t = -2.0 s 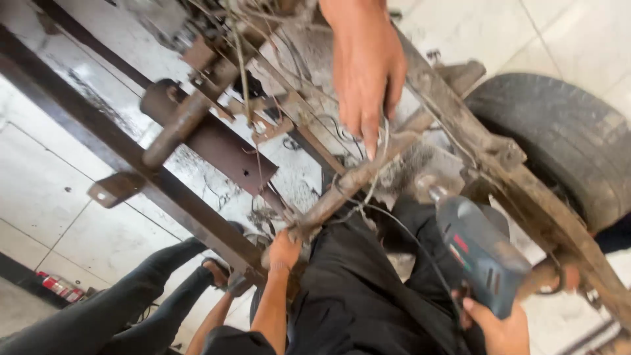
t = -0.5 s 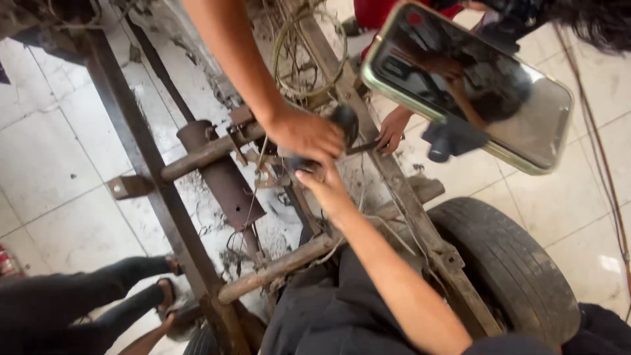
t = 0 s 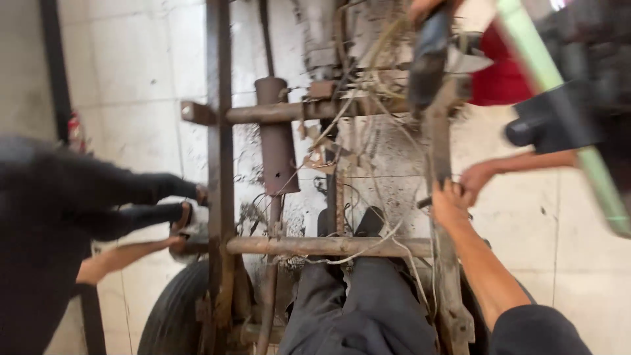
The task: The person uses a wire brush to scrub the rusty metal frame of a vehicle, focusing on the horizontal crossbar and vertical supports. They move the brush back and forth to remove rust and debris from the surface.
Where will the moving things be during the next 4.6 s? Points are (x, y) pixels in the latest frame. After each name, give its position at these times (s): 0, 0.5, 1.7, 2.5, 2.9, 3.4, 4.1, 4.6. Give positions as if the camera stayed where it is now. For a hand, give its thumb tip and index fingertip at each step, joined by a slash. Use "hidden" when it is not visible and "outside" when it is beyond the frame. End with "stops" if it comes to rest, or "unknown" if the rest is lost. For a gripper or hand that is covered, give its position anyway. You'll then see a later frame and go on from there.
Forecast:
black-handled wire brush: (434, 199) (416, 174) (404, 284) (397, 284) (387, 281) (391, 284) (407, 287) (473, 335)
right hand: (436, 202)/(435, 179) (409, 186)/(414, 184) (401, 293)/(408, 282) (405, 283)/(400, 282) (398, 280)/(395, 280) (403, 283)/(398, 280) (410, 287)/(406, 283) (493, 353)/(488, 342)

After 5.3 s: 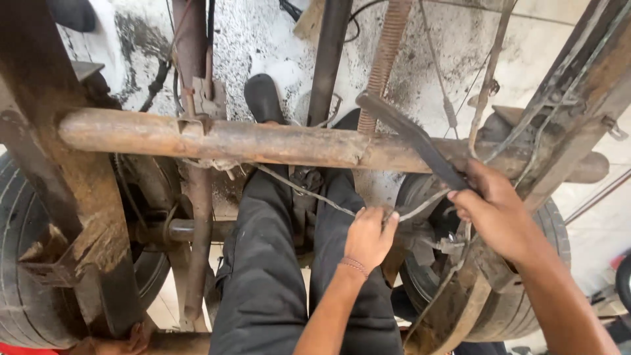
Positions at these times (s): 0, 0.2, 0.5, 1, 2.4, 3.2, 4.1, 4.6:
black-handled wire brush: (419, 141) (463, 132) (444, 157) (418, 115) (416, 140) (405, 195) (356, 143) (358, 136)
left hand: (394, 212)/(387, 212) (306, 182)/(316, 170) (239, 104)/(251, 129) (245, 80)/(250, 139) (249, 73)/(252, 135) (244, 72)/(254, 132) (296, 102)/(273, 94) (292, 104)/(277, 93)
right hand: (456, 194)/(451, 185) (489, 187)/(487, 186) (464, 179)/(472, 163) (480, 124)/(421, 97) (443, 150)/(431, 143) (397, 233)/(396, 217) (347, 177)/(346, 182) (336, 164)/(330, 171)

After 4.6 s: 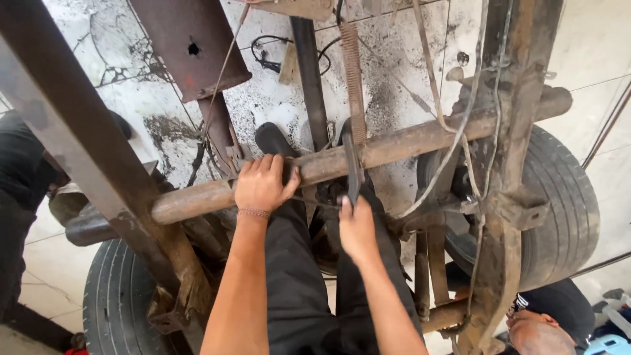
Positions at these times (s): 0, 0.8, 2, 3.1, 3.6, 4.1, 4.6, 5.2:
black-handled wire brush: (352, 170) (329, 169) (350, 167) (290, 215) (56, 190) (45, 191) (47, 203) (86, 197)
left hand: (295, 167)/(280, 162) (290, 164)/(274, 160) (284, 167)/(277, 157) (189, 147)/(180, 132) outside outside outside outside
right hand: (342, 198)/(339, 204) (343, 197)/(346, 193) (356, 185)/(354, 173) (292, 238)/(297, 218) (61, 201)/(72, 196) (45, 221)/(52, 198) (48, 225)/(55, 198) (91, 234)/(94, 200)

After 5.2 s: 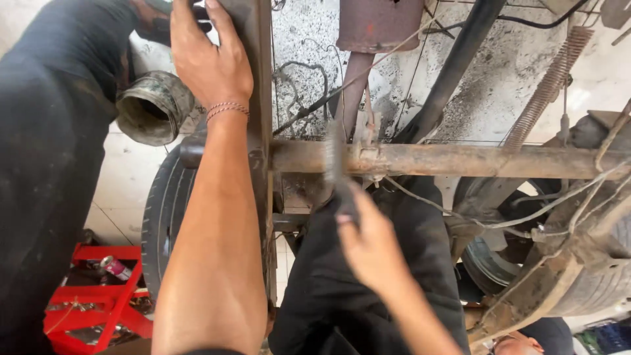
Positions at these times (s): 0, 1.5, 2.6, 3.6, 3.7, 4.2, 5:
black-handled wire brush: (338, 176) (349, 205) (358, 187) (333, 173) (340, 174) (360, 193) (344, 193)
left hand: (212, 1)/outside (227, 2)/(220, 3) (217, 12)/(210, 13) (202, 0)/(195, 12) outside/(198, 7) (210, 1)/(204, 6) outside
right hand: (342, 216)/(346, 181) (319, 229)/(343, 229) (324, 258)/(337, 231) (305, 199)/(322, 188) (313, 208)/(331, 202) (334, 257)/(347, 236) (325, 261)/(341, 234)

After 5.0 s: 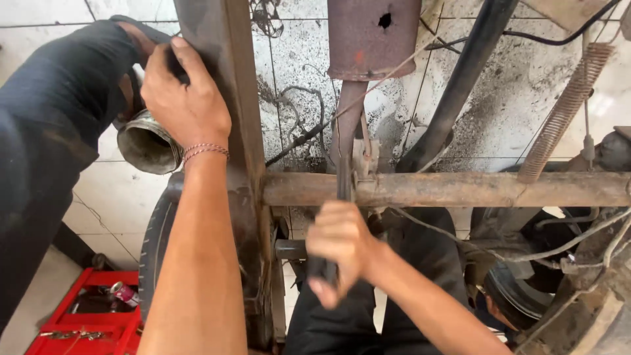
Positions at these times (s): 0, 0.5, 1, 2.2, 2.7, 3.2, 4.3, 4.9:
black-handled wire brush: (337, 217) (345, 222) (334, 205) (331, 220) (322, 237) (313, 197) (333, 202) (413, 240)
left hand: (177, 44)/(172, 46) (167, 35)/(164, 41) (176, 45)/(175, 50) (170, 46)/(171, 50) (227, 56)/(184, 35) (229, 49)/(181, 37) (244, 45)/(188, 27) (246, 47)/(190, 25)
right hand: (320, 287)/(336, 258) (328, 287)/(339, 259) (322, 278)/(334, 252) (311, 267)/(325, 249) (306, 265)/(316, 251) (295, 207)/(311, 197) (318, 229)/(333, 218) (457, 257)/(440, 239)

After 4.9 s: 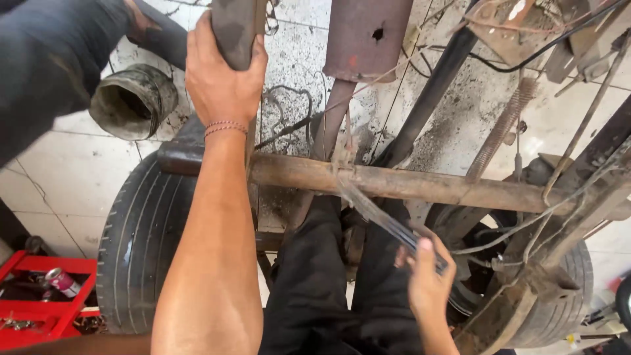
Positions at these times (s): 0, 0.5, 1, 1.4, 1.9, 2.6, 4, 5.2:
black-handled wire brush: (389, 225) (378, 199) (372, 193) (383, 177) (385, 168) (377, 183) (401, 211) (310, 158)
left hand: (257, 37)/(208, 8) (256, 37)/(208, 10) (258, 41)/(212, 17) (253, 45)/(207, 19) (261, 40)/(217, 15) (268, 38)/(225, 17) (266, 35)/(223, 20) (249, 14)/outside
right hand: (427, 236)/(412, 224) (387, 225)/(388, 201) (364, 214)/(370, 225) (378, 179)/(380, 190) (372, 182)/(376, 191) (359, 201)/(370, 214) (404, 264)/(408, 210) (280, 188)/(307, 200)

